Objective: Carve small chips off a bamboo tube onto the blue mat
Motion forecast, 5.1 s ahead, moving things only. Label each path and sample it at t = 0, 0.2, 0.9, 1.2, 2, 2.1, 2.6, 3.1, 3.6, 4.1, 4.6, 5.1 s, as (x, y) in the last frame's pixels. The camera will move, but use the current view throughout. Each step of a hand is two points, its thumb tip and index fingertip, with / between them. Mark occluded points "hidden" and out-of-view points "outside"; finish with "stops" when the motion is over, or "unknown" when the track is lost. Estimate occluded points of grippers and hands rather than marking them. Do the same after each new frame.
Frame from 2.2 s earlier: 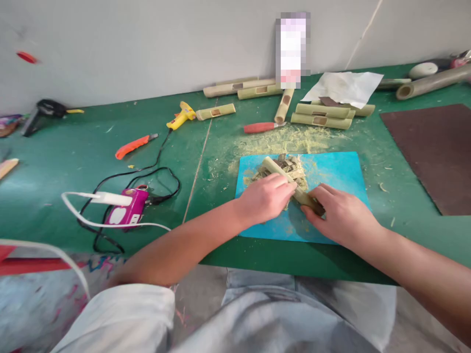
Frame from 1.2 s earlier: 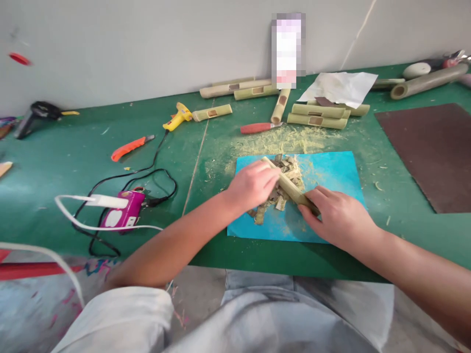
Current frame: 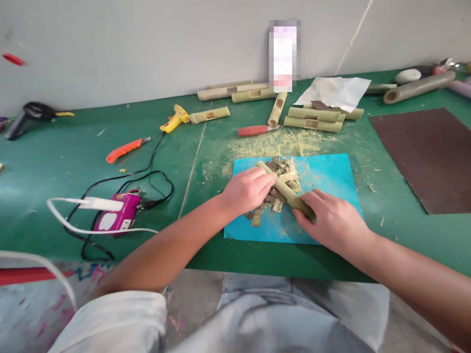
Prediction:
left hand: (270, 179)/(273, 174) (268, 176)/(271, 172) (265, 177)/(269, 174) (266, 179)/(270, 175) (261, 171)/(264, 167) (261, 171)/(265, 168) (262, 172)/(265, 170) (266, 175)/(269, 174) (270, 179)/(271, 177) (271, 183)/(274, 181) (267, 178)/(268, 177) (264, 175)/(267, 175)

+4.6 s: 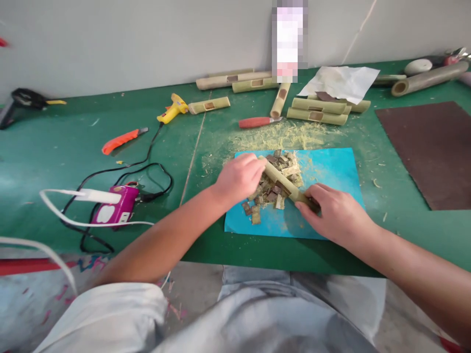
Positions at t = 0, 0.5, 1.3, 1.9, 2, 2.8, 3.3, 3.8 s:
green bamboo tube with rectangular notch: (289, 185) (288, 185) (292, 182) (292, 183) (292, 180) (298, 174) (298, 176) (298, 179)
left hand: (269, 173)/(270, 171) (266, 169)/(268, 169) (264, 162)/(267, 159) (269, 159)/(271, 159) (264, 156)/(266, 155) (264, 154)/(269, 149) (277, 152)/(279, 148) (281, 154)/(282, 154)
right hand: (299, 204)/(311, 207) (299, 204)/(309, 208) (302, 201)/(309, 203) (303, 200)/(310, 200) (303, 200)/(311, 201) (306, 196)/(319, 198) stops

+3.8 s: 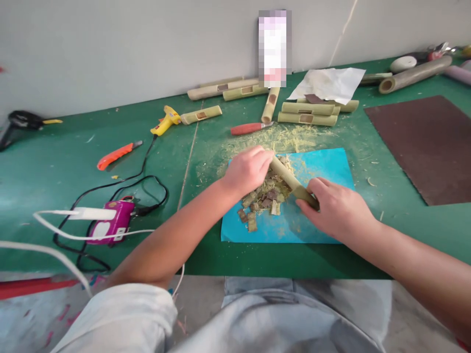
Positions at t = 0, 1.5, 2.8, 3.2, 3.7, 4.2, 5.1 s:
left hand: (272, 158)/(274, 158) (274, 164)/(275, 164) (276, 173)/(279, 169) (271, 166)/(273, 162) (274, 171)/(278, 168) (276, 175)/(281, 169) (274, 170)/(278, 166)

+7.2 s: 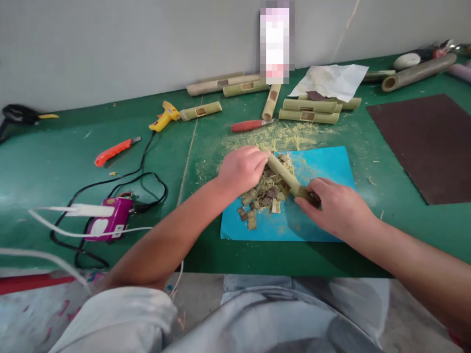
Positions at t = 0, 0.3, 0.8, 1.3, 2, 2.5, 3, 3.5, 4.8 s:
green bamboo tube with rectangular notch: (291, 180) (291, 180) (293, 178) (294, 179) (289, 156) (289, 163) (288, 165) (291, 152) (390, 139)
small flat brown scraper blade: hidden hidden hidden hidden (289, 170) (272, 154) (270, 152) (263, 145) (266, 148)
left hand: (272, 165)/(274, 161) (274, 167)/(276, 163) (271, 162)/(274, 158) (269, 160)/(274, 155) (273, 179)/(291, 173) (266, 160)/(276, 152) (266, 158)/(275, 150) (256, 154)/(266, 145) (258, 155)/(267, 148)
right hand: (299, 198)/(310, 201) (299, 198)/(311, 201) (299, 197)/(311, 201) (302, 194)/(308, 196) (300, 193)/(297, 186) (300, 187)/(297, 189) (304, 190)/(298, 182) (321, 169)/(318, 160) (411, 142)/outside

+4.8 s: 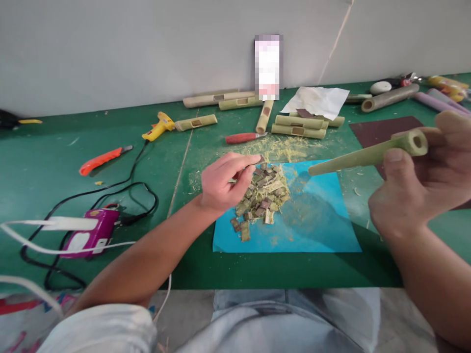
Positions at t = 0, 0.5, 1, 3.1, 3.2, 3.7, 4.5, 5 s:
green bamboo tube with rectangular notch: (368, 156) (374, 166) (353, 173) (336, 177) (335, 176) (342, 175) (361, 164) (342, 161)
right hand: (384, 159)/(443, 121) (391, 170)/(462, 126) (358, 178)/(418, 134) (325, 201)/(396, 152) (326, 200)/(389, 152) (327, 194)/(400, 150) (335, 185)/(409, 153) (333, 182)/(394, 144)

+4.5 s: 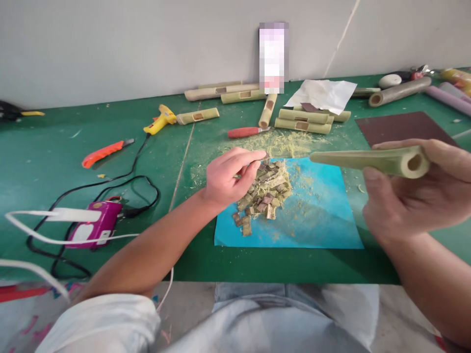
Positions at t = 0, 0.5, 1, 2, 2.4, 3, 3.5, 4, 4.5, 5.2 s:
green bamboo tube with rectangular notch: (368, 160) (347, 157) (330, 163) (283, 171) (288, 187) (288, 188) (287, 191) stops
small flat brown scraper blade: (264, 157) (264, 157) (266, 160) (250, 147) (258, 157) hidden hidden hidden hidden hidden
left hand: (257, 163)/(267, 158) (258, 164)/(267, 158) (261, 165)/(270, 160) (254, 157)/(258, 144) (259, 164)/(265, 154) (261, 168)/(265, 162) (264, 171)/(267, 168) (265, 170)/(266, 168) (273, 181)/(274, 180) (263, 169)/(264, 167)
right hand: (340, 182)/(422, 149) (337, 179)/(405, 139) (355, 154)/(373, 138) (308, 184)/(314, 175) (299, 203)/(305, 199) (294, 206)/(301, 204) stops

